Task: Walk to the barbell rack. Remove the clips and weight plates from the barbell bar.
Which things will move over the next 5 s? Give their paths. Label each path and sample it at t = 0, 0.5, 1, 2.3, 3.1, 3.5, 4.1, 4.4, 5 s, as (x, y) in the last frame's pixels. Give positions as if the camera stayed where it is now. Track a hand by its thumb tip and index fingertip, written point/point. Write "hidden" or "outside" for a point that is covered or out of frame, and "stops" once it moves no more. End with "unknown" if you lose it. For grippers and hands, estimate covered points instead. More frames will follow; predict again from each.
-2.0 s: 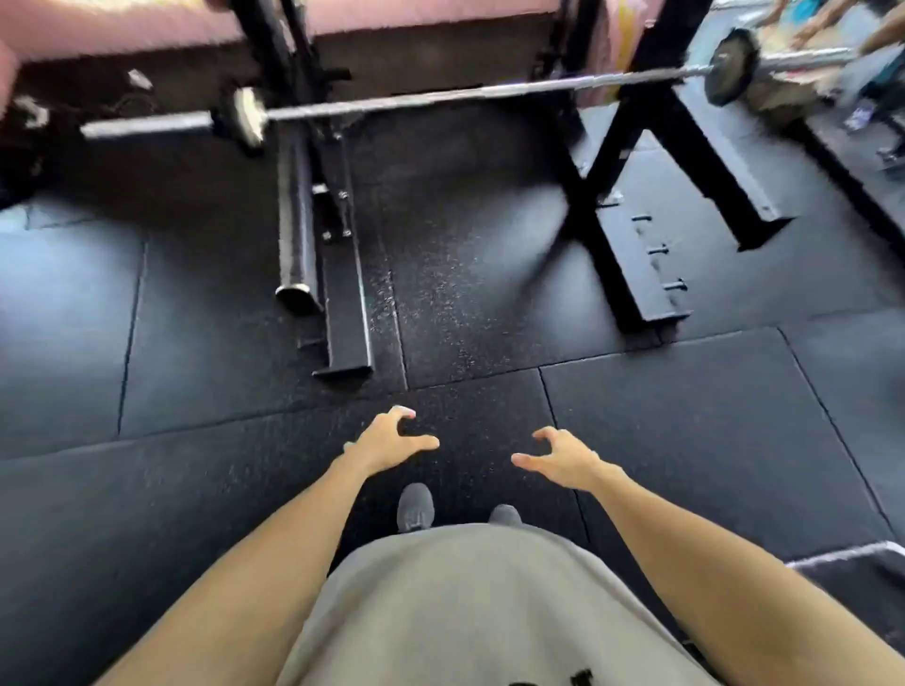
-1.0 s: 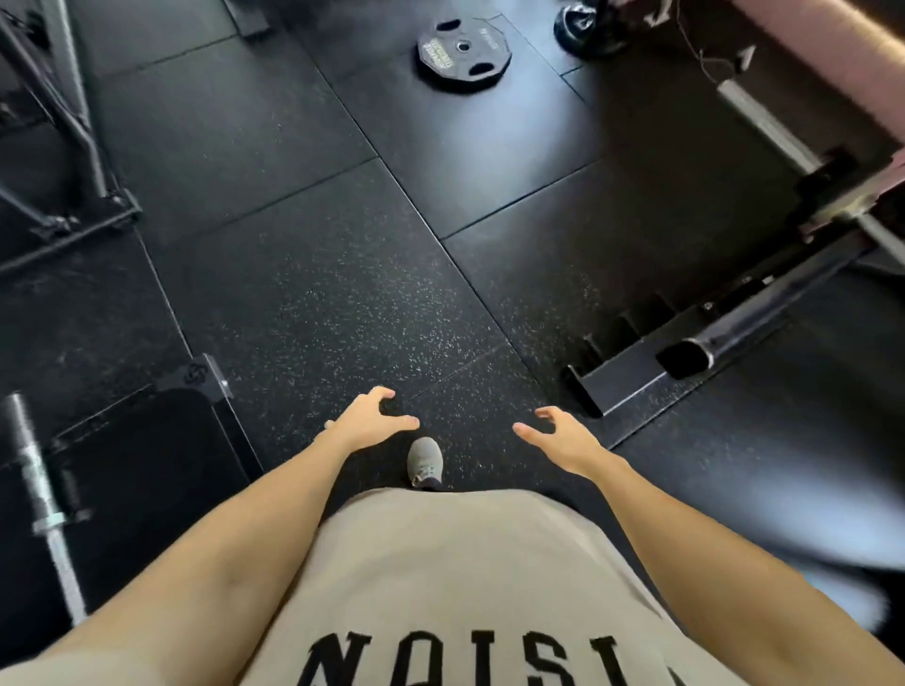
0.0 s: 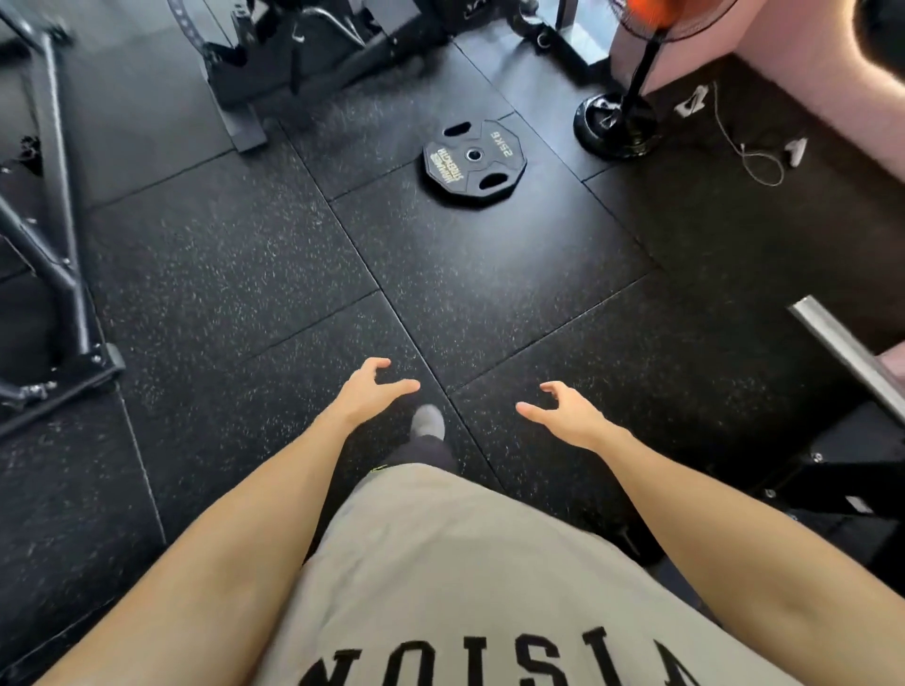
left hand: (418, 380)/(390, 361) (462, 169)/(441, 165) (547, 39)/(530, 39) (713, 63)/(733, 92) outside outside outside outside outside
right hand: (517, 404)/(542, 386) (539, 201)/(563, 209) (599, 80)/(618, 96) (659, 98)/(650, 150) outside outside outside outside outside

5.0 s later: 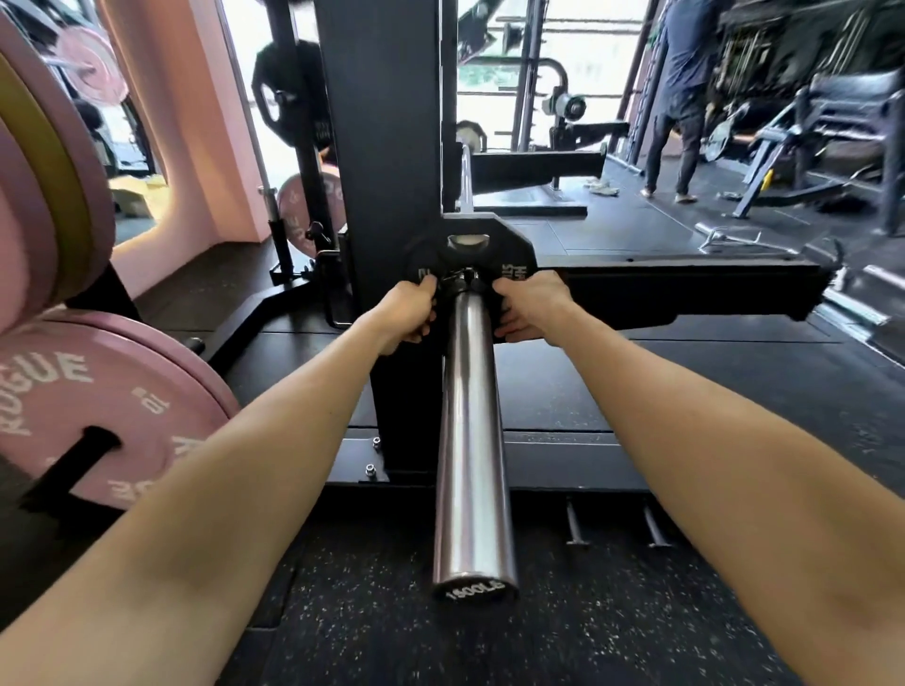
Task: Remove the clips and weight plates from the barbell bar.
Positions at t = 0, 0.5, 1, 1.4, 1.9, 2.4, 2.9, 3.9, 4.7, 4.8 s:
black barbell collar clip: (467, 287) (475, 283) (472, 288) (472, 285) (473, 290) (473, 287) (474, 330) (540, 680) (683, 269) (672, 245)
left hand: (432, 274)/(435, 307) (464, 264)/(440, 266) (476, 248)/(439, 271) (478, 265)/(436, 271) (465, 266)/(434, 287) (468, 258)/(434, 295) (479, 308)/(448, 326) (574, 621)/(512, 559) (706, 308)/(647, 246) (685, 282)/(640, 224)
right hand: (490, 289)/(501, 309) (499, 263)/(503, 305) (474, 253)/(490, 299) (488, 258)/(498, 305) (517, 279)/(505, 320) (510, 262)/(509, 299) (523, 322)/(520, 358) (672, 653)/outside (753, 249)/(736, 264) (734, 232)/(719, 243)

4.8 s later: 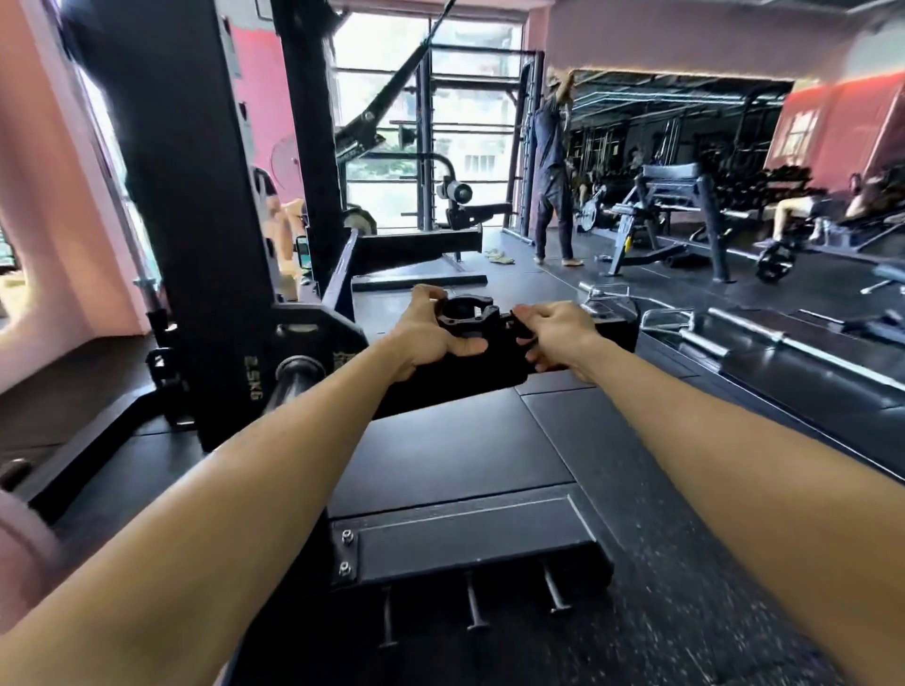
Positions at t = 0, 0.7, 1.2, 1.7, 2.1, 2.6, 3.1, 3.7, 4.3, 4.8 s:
black 2.5 kg weight plate: (301, 372) (301, 372) (301, 372) (301, 372) (299, 369) (311, 370) (312, 380) (272, 492) (170, 674) (185, 361)
left hand: (484, 352)/(447, 303) (480, 338)/(452, 302) (471, 368)/(430, 319) (338, 366)/(301, 332) (207, 371)/(183, 352) (241, 407)/(215, 376) (235, 399)/(230, 367) (131, 542)/(148, 489) outside outside
right hand: (515, 306)/(508, 315) (505, 307)/(504, 320) (497, 319)/(523, 334) (394, 339)/(423, 341) (280, 317)/(301, 293) (334, 333)/(364, 319) (347, 359)/(362, 354) (340, 488)/(330, 480) outside (316, 325)/(317, 351)

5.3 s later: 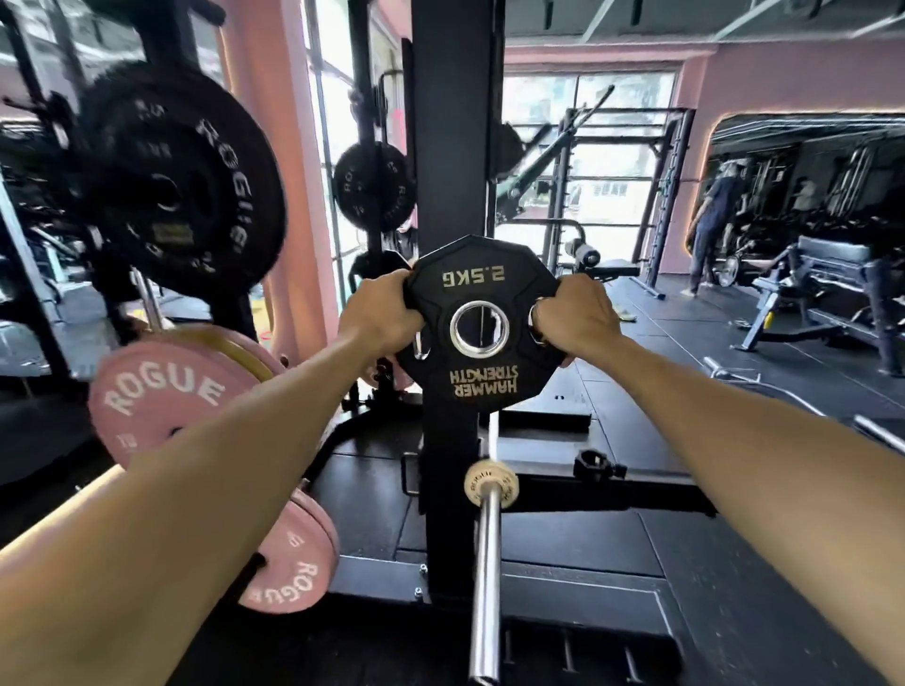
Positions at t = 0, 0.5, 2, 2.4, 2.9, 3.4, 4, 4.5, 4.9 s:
black 2.5 kg weight plate: (479, 327) (363, 123) (36, 178) (91, 196) (154, 199) (173, 199) (158, 198) stops
left hand: (408, 304)/(414, 288) (277, 106)/(287, 96) outside (29, 181)/(49, 169) (103, 181)/(91, 152) (120, 181)/(114, 156) (53, 200)/(74, 174) (95, 160)/(114, 152) (173, 134)/(188, 125)
right hand: (551, 308)/(548, 317) (451, 102)/(446, 109) (57, 157)/(59, 160) (105, 178)/(103, 179) (167, 181)/(194, 183) (184, 176)/(220, 167) (136, 197)/(172, 177) (210, 175)/(248, 151) (317, 156)/(352, 129)

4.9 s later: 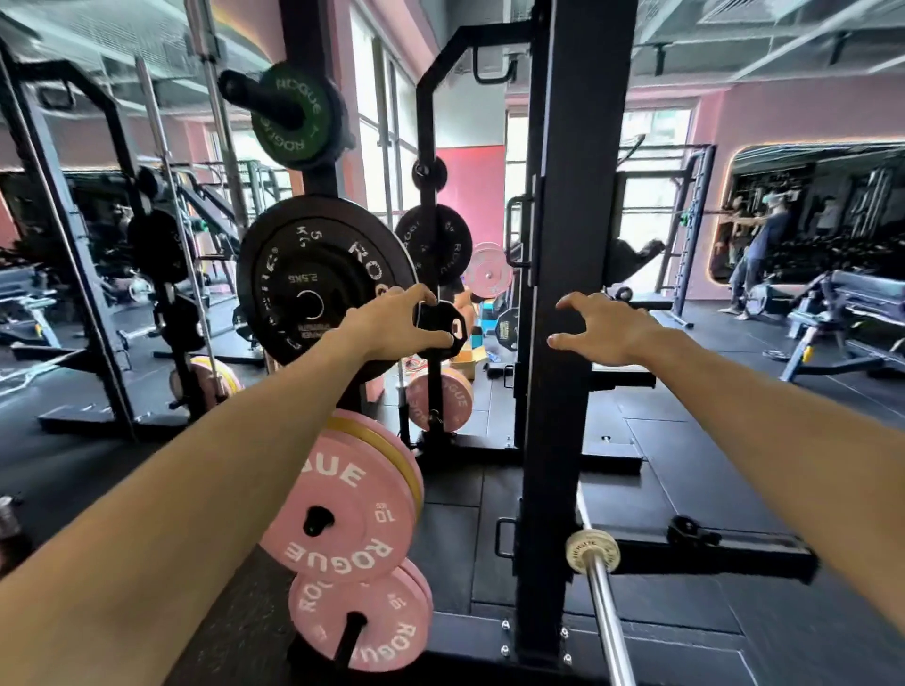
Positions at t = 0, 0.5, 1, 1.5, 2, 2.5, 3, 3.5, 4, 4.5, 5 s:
small white Rogue 0.5 kg plate: (593, 552) (593, 552) (593, 552) (593, 552) (593, 552) (594, 552) (598, 575) (618, 654) outside outside (684, 427)
left hand: (458, 338)/(435, 309) (602, 395)/(556, 347) (657, 410)/(622, 384) (620, 549)/(595, 516) (587, 580)/(573, 549) (587, 570)/(572, 540) (585, 582)/(578, 571) (598, 654)/(595, 654) outside outside (641, 409)/(635, 400)
right hand: (547, 337)/(558, 303) (714, 390)/(713, 345) (718, 405)/(714, 378) (678, 550)/(677, 520) (632, 573)/(634, 552) (623, 565)/(613, 548) (621, 579)/(621, 565) (642, 659)/(647, 663) outside outside (722, 412)/(719, 418)

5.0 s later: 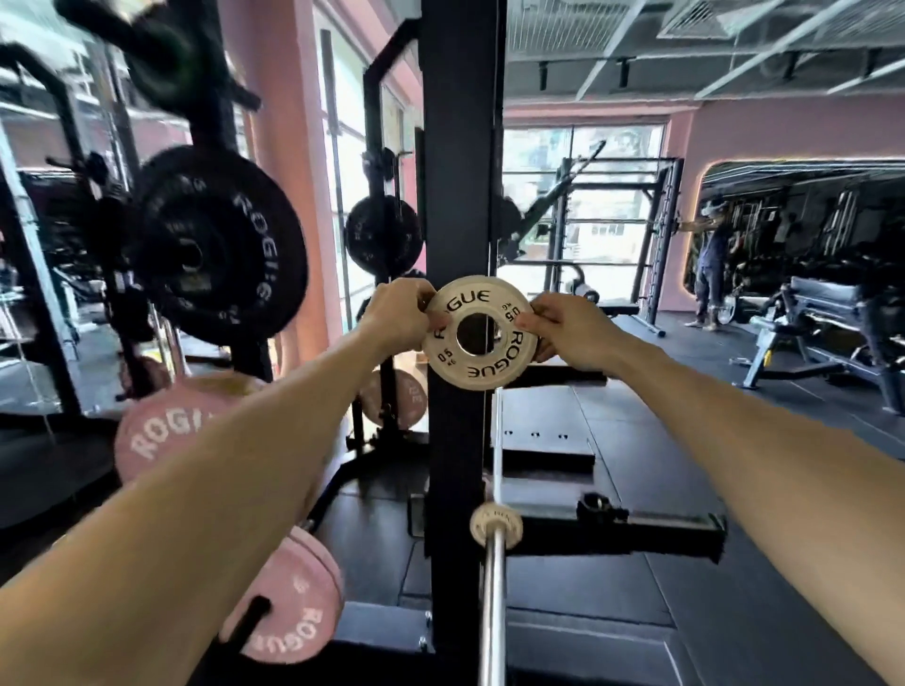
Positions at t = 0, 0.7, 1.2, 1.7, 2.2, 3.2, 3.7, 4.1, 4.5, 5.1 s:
small white Rogue 0.5 kg plate: (478, 332) (170, 144) (20, 134) (67, 72) (97, 15) (164, 56) stops
left hand: (445, 320)/(440, 311) (89, 95)/(93, 95) outside (10, 34)/(11, 35) outside (135, 54)/(120, 42) (124, 135)/(124, 113) (110, 142)/(111, 118) (101, 164)/(107, 137) (359, 244)/(350, 218)
right hand: (517, 318)/(518, 327) (171, 113)/(197, 134) (23, 105)/(46, 122) (72, 48)/(98, 66) outside/(117, 12) (179, 56)/(197, 76) (175, 136)/(201, 131) (184, 153)/(211, 145) (207, 160)/(245, 151) (460, 254)/(473, 243)

